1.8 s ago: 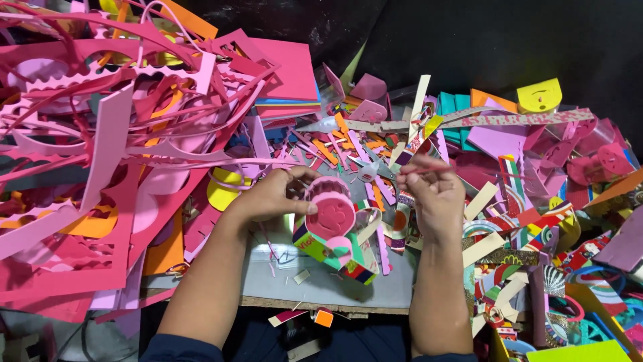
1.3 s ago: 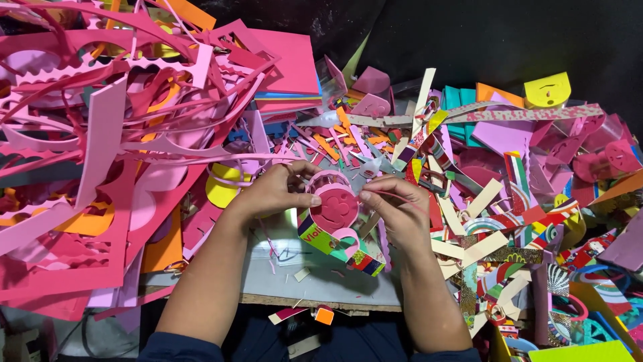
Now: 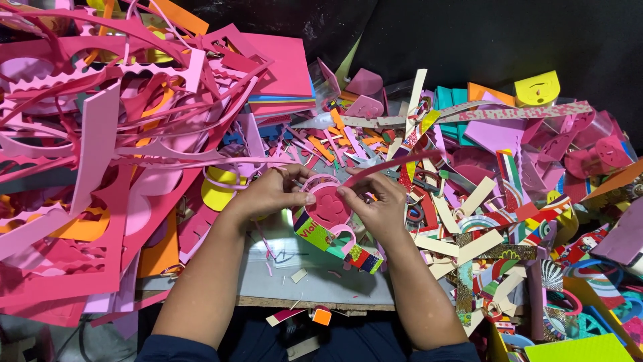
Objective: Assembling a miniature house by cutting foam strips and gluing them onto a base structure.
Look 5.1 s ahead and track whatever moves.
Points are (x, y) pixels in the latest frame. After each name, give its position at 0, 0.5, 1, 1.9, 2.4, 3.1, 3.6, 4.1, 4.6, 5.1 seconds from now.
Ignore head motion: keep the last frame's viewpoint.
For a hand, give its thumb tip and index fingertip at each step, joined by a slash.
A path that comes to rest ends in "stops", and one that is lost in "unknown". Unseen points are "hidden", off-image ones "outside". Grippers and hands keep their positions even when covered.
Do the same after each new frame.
miniature house with green base and pink foam walls: (336, 223) (334, 226) (324, 225) (322, 198) (315, 198) (319, 194) (346, 208) (341, 202) stops
long dark pink foam strip: (385, 165) (391, 146) (358, 146) (282, 125) (277, 129) (296, 134) (296, 115) (299, 112) stops
small white glue bottle: hidden hidden hidden hidden hidden (368, 166) (423, 161) (423, 168) (422, 175) (423, 177)
left hand: (314, 202)/(317, 183) (314, 204)/(317, 183) (305, 197)/(321, 170) (311, 187)/(296, 165) (315, 183)/(308, 160) (333, 219)/(306, 163) (338, 221)/(318, 169) (332, 204)/(314, 157) (337, 204)/(319, 158) (338, 205)/(321, 158)
right hand: (342, 187)/(348, 174) (340, 192)/(346, 173) (378, 196)/(370, 152) (355, 187)/(363, 167) (358, 176)/(357, 169) (359, 171)/(371, 164) (430, 161)/(428, 150) (427, 169)/(423, 160) (419, 172)/(416, 168) (419, 175)/(416, 167)

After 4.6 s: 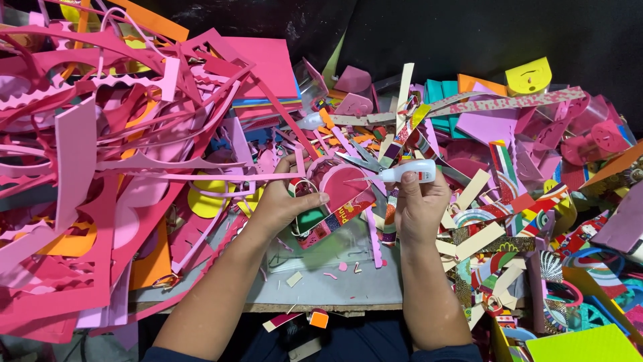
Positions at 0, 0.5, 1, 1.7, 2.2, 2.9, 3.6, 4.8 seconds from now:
miniature house with green base and pink foam walls: (332, 201) (332, 201) (331, 201) (332, 202) (332, 202) (331, 202) (308, 193) (324, 222)
long dark pink foam strip: (284, 114) (285, 114) (284, 113) (284, 113) (285, 114) (285, 116) (271, 110) (338, 147)
small white glue bottle: (412, 172) (413, 174) (413, 177) (413, 179) (412, 189) (409, 191) (361, 166) (350, 165)
left hand: (327, 206)/(308, 159) (328, 207)/(309, 160) (327, 206)/(310, 160) (326, 208)/(309, 162) (324, 206)/(309, 161) (324, 208)/(309, 163) (306, 209)/(286, 150) (319, 234)/(320, 167)
right hand: (408, 170)/(405, 165) (409, 172)/(406, 164) (408, 175)/(406, 166) (408, 177)/(406, 169) (403, 187)/(406, 181) (400, 190)/(404, 183) (357, 171)/(384, 148) (416, 194)/(379, 191)

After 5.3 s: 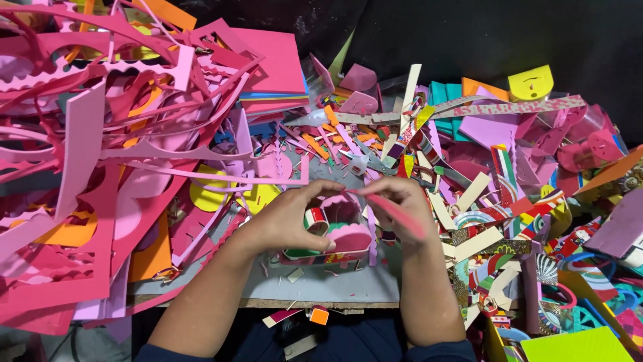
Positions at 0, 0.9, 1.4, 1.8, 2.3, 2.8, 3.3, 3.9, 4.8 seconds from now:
miniature house with green base and pink foam walls: (334, 229) (326, 216) (326, 215) (324, 215) (322, 213) (326, 204) (338, 189) (359, 186) (328, 211)
long dark pink foam strip: (390, 208) (348, 167) (348, 167) (346, 167) (338, 164) (332, 159) (350, 134) (377, 129) (303, 153)
left hand: (331, 248)/(342, 188) (325, 227)/(328, 169) (326, 226)/(328, 169) (326, 226)/(328, 169) (317, 222)/(316, 161) (322, 220)/(310, 149) (292, 225)/(299, 141) (316, 196)/(303, 140) (288, 223)/(280, 148)
right hand: (374, 199)/(363, 192) (347, 210)/(351, 187) (345, 211)/(351, 186) (337, 209)/(343, 186) (336, 208)/(356, 166) (337, 202)/(361, 170) (360, 201)/(378, 162) (392, 174)/(392, 152) (399, 175)/(383, 162)

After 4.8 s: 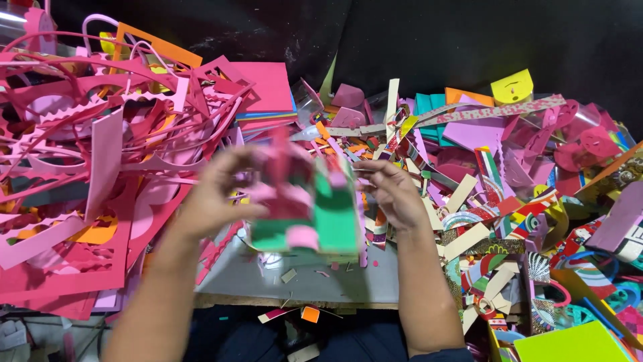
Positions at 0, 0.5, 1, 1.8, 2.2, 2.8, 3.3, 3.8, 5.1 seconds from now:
small white glue bottle: (336, 170) (336, 170) (338, 190) (344, 178) (342, 176) (341, 187) (338, 188) (345, 174) (390, 161)
clear plastic arch with pink foam ends: (307, 101) (307, 101) (307, 101) (321, 89) (316, 125) (303, 202) (311, 209) (302, 203) (302, 203)
right hand: (376, 175)/(363, 165) (390, 160)/(386, 157) (354, 193)/(333, 179) (340, 188)/(334, 173) (343, 191)/(344, 170) (340, 205)/(340, 190) (331, 199)/(332, 189) (337, 188)/(347, 185) (383, 167)/(390, 163)

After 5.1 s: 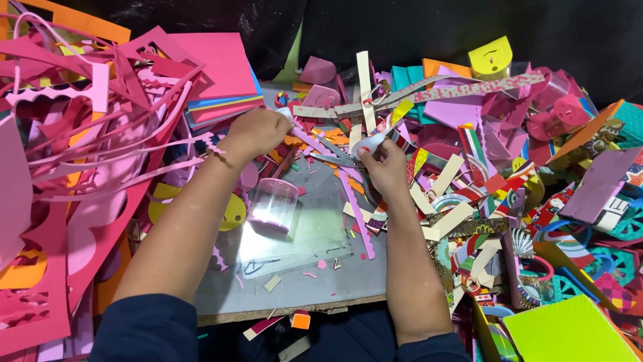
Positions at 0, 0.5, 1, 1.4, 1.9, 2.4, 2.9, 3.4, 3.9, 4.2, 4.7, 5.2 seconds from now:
small white glue bottle: (369, 145) (363, 147) (363, 147) (354, 148) (338, 156) (330, 156) (325, 153) (328, 151) (324, 178) stops
short light pink zigzag foam strip: (312, 143) (312, 143) (312, 143) hidden hidden hidden hidden hidden hidden hidden (314, 131) (344, 129)
left hand: (288, 132)/(290, 135) (305, 136)/(306, 107) (303, 110)/(306, 94) (290, 84)/(297, 81) (227, 155)/(241, 148) (261, 153)/(266, 138) (272, 169)/(282, 165) (275, 143)/(285, 134) (294, 149)/(295, 148) (297, 149)/(295, 146) (301, 136)/(310, 120) (341, 136)/(348, 128)
right hand: (360, 150)/(366, 145) (356, 155)/(363, 150) (354, 153)/(362, 150) (343, 156)/(348, 155) (330, 169)/(334, 161) (325, 169)/(332, 162) (318, 162)/(327, 156) (324, 161)/(330, 154) (323, 174)/(341, 131) (325, 172)/(356, 121) (367, 144)/(367, 136) (342, 154)/(348, 139)

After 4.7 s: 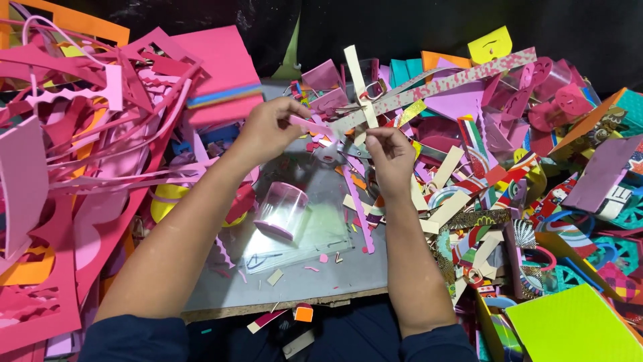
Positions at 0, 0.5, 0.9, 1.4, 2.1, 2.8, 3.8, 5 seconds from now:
short light pink zigzag foam strip: (312, 127) (342, 124) (354, 140) (344, 149) (345, 152) (341, 203) stops
long pink-patterned cardboard strip: (452, 81) (452, 81) (452, 81) (452, 81) (452, 81) (452, 81) (441, 110) (465, 107)
metal scissors: (356, 153) hidden hidden hidden hidden (351, 153) (358, 161) (367, 128)
left hand: (300, 132)/(308, 116) (339, 130)/(345, 123) (349, 143)/(352, 131) (311, 139)/(309, 139) (334, 157)/(325, 155) (298, 158)/(301, 149) (285, 126)/(295, 123) (285, 126)/(292, 111)
right hand: (366, 138)/(365, 131) (340, 149)/(346, 134) (351, 156)/(355, 148) (352, 161)/(343, 151) (342, 157)/(343, 160) (366, 169)/(357, 159) (368, 182)/(372, 165) (364, 160)/(367, 160)

